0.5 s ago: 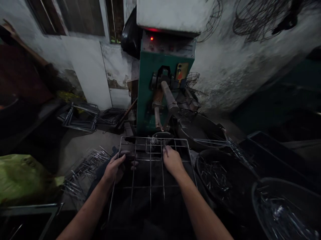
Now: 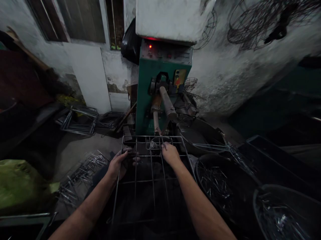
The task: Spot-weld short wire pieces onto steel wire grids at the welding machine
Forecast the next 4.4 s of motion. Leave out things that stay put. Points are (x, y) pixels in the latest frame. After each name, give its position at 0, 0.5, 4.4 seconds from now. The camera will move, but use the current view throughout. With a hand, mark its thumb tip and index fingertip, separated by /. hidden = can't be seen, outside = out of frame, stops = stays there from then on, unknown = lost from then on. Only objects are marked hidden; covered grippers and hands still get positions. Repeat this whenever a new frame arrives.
steel wire grid: (152, 176) (153, 172) (164, 187)
U-shaped wire piece: (154, 143) (154, 142) (170, 153)
left hand: (129, 152)/(130, 149) (130, 151)/(132, 148) (144, 158)/(143, 155)
right hand: (163, 145)/(162, 148) (163, 144)/(161, 147) (274, 238)/outside

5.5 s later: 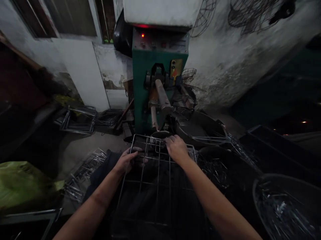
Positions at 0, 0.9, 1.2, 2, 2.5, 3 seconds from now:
steel wire grid: (156, 176) (157, 175) (159, 171) (159, 165) (161, 165) (156, 168)
U-shaped wire piece: (162, 146) (162, 146) (163, 140) (163, 135) (163, 135) (152, 136)
short wire piece: (160, 139) (159, 140) (160, 134) (161, 130) (162, 131) (153, 132)
left hand: (138, 153)/(140, 151) (138, 153)/(139, 150) (139, 147)/(140, 144) (141, 140)/(143, 138) (141, 142)/(142, 139) (129, 149)/(129, 145)
right hand: (167, 144)/(165, 142) (167, 145)/(164, 143) (168, 139)/(164, 137) (168, 134)/(165, 133) (167, 133)/(164, 132) (183, 145)/(181, 143)

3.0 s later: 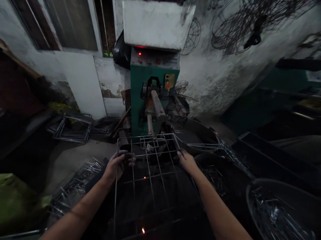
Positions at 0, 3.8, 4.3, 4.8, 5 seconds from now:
steel wire grid: (153, 175) hidden hidden (153, 184) (151, 182)
U-shaped wire piece: (149, 143) hidden hidden (156, 146) (147, 146)

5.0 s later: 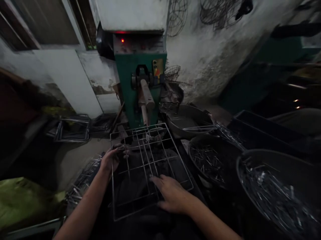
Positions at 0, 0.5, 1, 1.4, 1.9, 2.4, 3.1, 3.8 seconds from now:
steel wire grid: (147, 165) (147, 164) (148, 164) (150, 164) (152, 160) (152, 148) (153, 146) (144, 126)
U-shaped wire piece: (141, 134) (141, 134) (141, 134) (145, 134) (147, 131) (147, 123) (146, 122) (135, 105)
long hairpin wire piece: (148, 163) (148, 162) (150, 163) (152, 162) (153, 158) (152, 146) (152, 144) (145, 125)
left hand: (120, 149)/(121, 145) (119, 150)/(120, 145) (118, 150)/(120, 145) (122, 147)/(122, 143) (125, 143)/(125, 140) (126, 135)/(127, 131) (127, 133)/(127, 130) (120, 118)/(119, 114)
right hand: (161, 206)/(151, 180) (160, 206)/(150, 181) (162, 208)/(150, 185) (164, 208)/(152, 184) (164, 203)/(154, 181) (162, 183)/(154, 166) (164, 178)/(156, 157) (160, 139)/(159, 136)

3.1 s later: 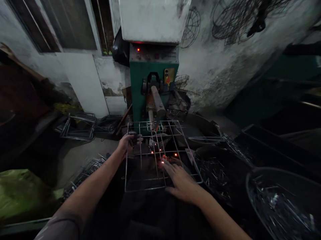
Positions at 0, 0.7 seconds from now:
steel wire grid: (160, 152) (152, 130)
U-shaped wire piece: (155, 127) (145, 109)
long hairpin wire piece: (160, 149) (153, 130)
left hand: (134, 136)/(134, 133) (128, 120)/(128, 117)
right hand: (170, 187)/(162, 163) (167, 145)/(166, 142)

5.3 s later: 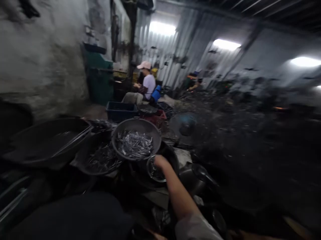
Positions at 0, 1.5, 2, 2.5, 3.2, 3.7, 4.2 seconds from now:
steel wire grid: hidden hidden hidden (20, 190) outside outside outside
small metal clip: hidden hidden hidden (138, 162) outside outside outside
right hand: (153, 162)/(154, 162) (156, 171)/(155, 169) (158, 168)/(158, 167) (135, 163)/(136, 163) outside outside outside

